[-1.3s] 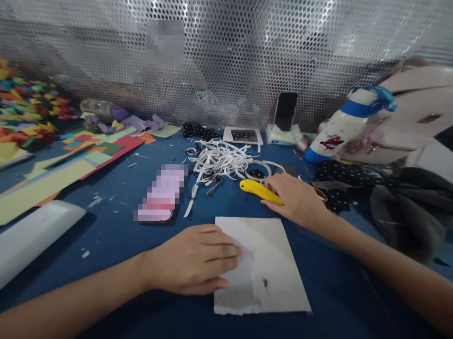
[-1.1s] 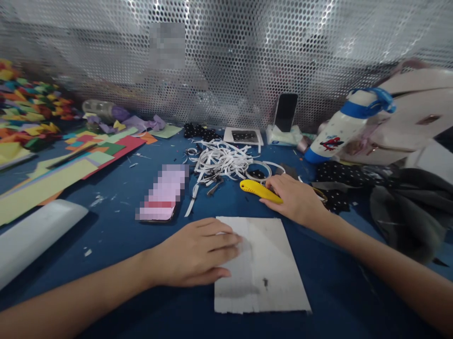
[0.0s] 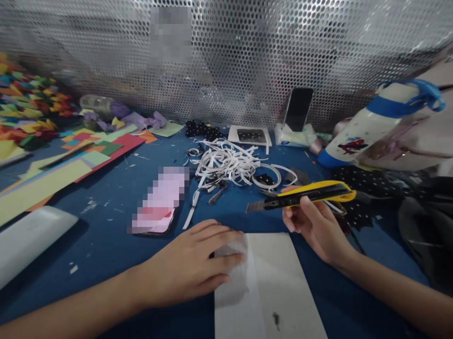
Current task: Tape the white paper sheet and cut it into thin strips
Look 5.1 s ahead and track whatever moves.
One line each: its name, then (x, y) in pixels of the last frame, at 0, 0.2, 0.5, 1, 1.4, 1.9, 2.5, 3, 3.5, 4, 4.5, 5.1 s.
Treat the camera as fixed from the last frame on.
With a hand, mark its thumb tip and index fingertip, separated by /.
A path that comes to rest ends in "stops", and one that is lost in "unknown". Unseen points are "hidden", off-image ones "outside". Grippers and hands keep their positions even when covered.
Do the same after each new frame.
yellow utility knife: (306, 196) (306, 203) (322, 215) (324, 224) (322, 224) (319, 221) (321, 221) (320, 217) (318, 217) (318, 220) stops
right hand: (299, 197)/(288, 204) (292, 205)/(290, 200) (295, 206)/(294, 209) (290, 215)/(283, 223) stops

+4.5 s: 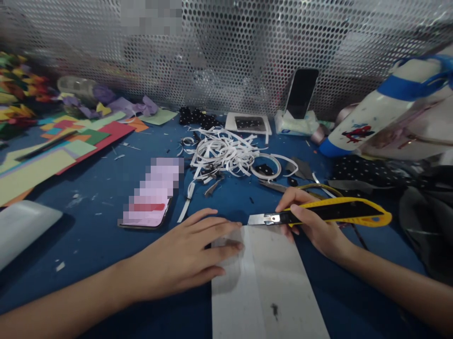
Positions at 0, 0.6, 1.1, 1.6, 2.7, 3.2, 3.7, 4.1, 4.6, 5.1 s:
yellow utility knife: (322, 213) (322, 213) (322, 213) (321, 214) (322, 216) (328, 236) (328, 226) (328, 234) (336, 258) (352, 288)
white taped sheet: (263, 282) (263, 284) (263, 285) (263, 285) (264, 284) (265, 287) stops
white tape backing strip: hidden hidden hidden hidden hidden hidden hidden hidden (259, 335) outside
right hand: (290, 205)/(283, 213) (290, 204)/(283, 213) (289, 204)/(283, 213) (288, 205)/(280, 214) (289, 210)/(282, 219) (296, 241)/(285, 246) (293, 224)/(284, 232) (298, 240)/(285, 246) (303, 276)/(293, 283) (316, 313)/(300, 315)

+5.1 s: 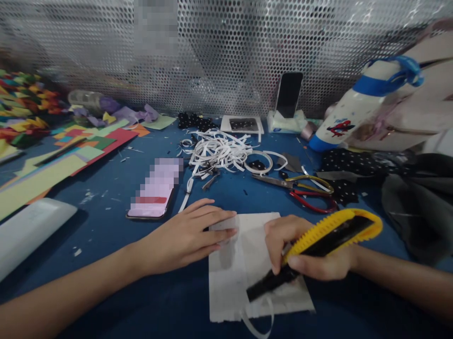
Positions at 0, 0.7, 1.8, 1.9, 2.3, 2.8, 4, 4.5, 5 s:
yellow utility knife: (319, 248) (312, 234) (315, 205) (311, 201) (305, 197) stops
white taped sheet: (256, 265) (255, 255) (255, 255) (257, 259) stops
white tape backing strip: (258, 325) (256, 314) hidden hidden hidden hidden hidden hidden hidden
left hand: (218, 241)/(239, 234) (217, 239)/(239, 227) (219, 244)/(238, 224) (220, 246)/(238, 230) (219, 244)/(240, 234) stops
right hand: (288, 267)/(280, 276) (279, 247)/(275, 262) (288, 195)/(276, 204) (282, 190)/(273, 197) (274, 190)/(269, 200) stops

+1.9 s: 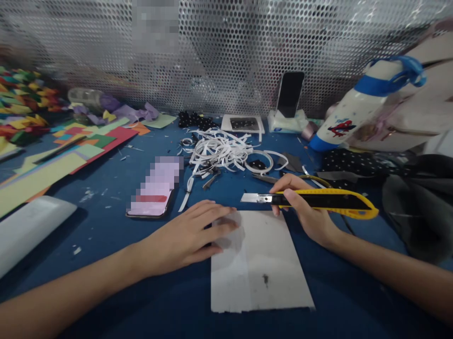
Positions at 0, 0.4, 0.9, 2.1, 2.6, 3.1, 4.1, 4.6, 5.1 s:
yellow utility knife: (312, 201) (306, 196) (305, 195) (305, 196) (305, 196) (305, 196) (303, 198) (302, 201) (302, 209)
left hand: (220, 245)/(239, 229) (219, 244)/(240, 234) (218, 247)/(240, 232) (217, 248)/(239, 233) (218, 247)/(239, 232) (219, 249)/(240, 233) (218, 253)/(239, 235) (221, 254)/(239, 228) (224, 257)/(237, 225)
right hand: (283, 189)/(274, 197) (275, 189)/(270, 199) (276, 188)/(270, 200) (274, 189)/(269, 199) (276, 190)/(271, 200) (274, 190)/(269, 200) (274, 193)/(269, 203) (274, 198)/(268, 209) (276, 215)/(270, 224)

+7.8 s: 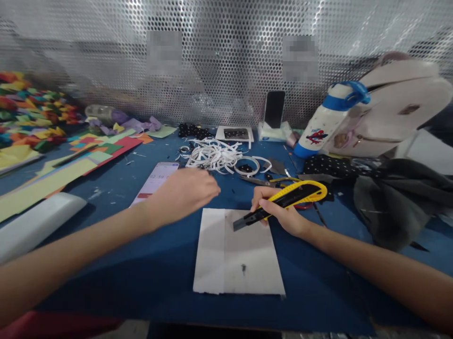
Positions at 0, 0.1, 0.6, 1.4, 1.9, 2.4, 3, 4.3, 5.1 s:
yellow utility knife: (282, 202) (282, 201) (288, 191) (280, 185) stops
white taped sheet: (236, 250) (236, 250) (242, 247) (247, 241) (246, 241) (246, 240) (245, 240) hidden (244, 240)
left hand: (219, 194)/(220, 195) (213, 226)/(220, 212) (210, 294)/(226, 222) (210, 267)/(228, 225) stops
right hand: (256, 200)/(257, 213) (256, 199)/(256, 213) (266, 182)/(259, 193) (258, 181)/(252, 192) stops

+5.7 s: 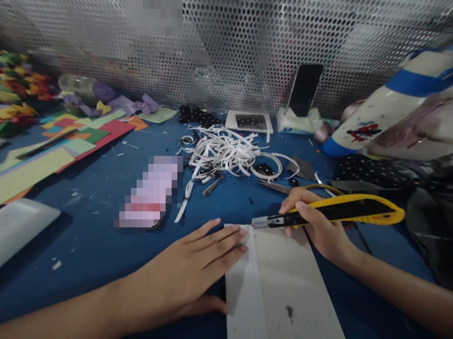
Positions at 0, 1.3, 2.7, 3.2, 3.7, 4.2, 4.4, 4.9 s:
yellow utility knife: (331, 213) (341, 234) (347, 258) (345, 276) (345, 271) (354, 298) (356, 315) (354, 229)
white taped sheet: (276, 283) (280, 288) (282, 290) (281, 289) (282, 288) (281, 291) (280, 290) (286, 296)
curled white tape backing strip: hidden (252, 274) outside outside outside outside outside (247, 337)
left hand: (230, 314)/(248, 252) (230, 311)/(249, 251) (230, 314)/(252, 256) (229, 311)/(252, 255) (229, 310)/(252, 256) (229, 309)/(253, 256) (229, 309)/(253, 257) (240, 322)/(257, 317)
right hand: (295, 201)/(285, 215) (301, 234)/(289, 247) (304, 263)/(294, 277) (304, 288)/(294, 300) (302, 287)/(292, 297) (309, 322)/(298, 330) outside (306, 218)/(297, 233)

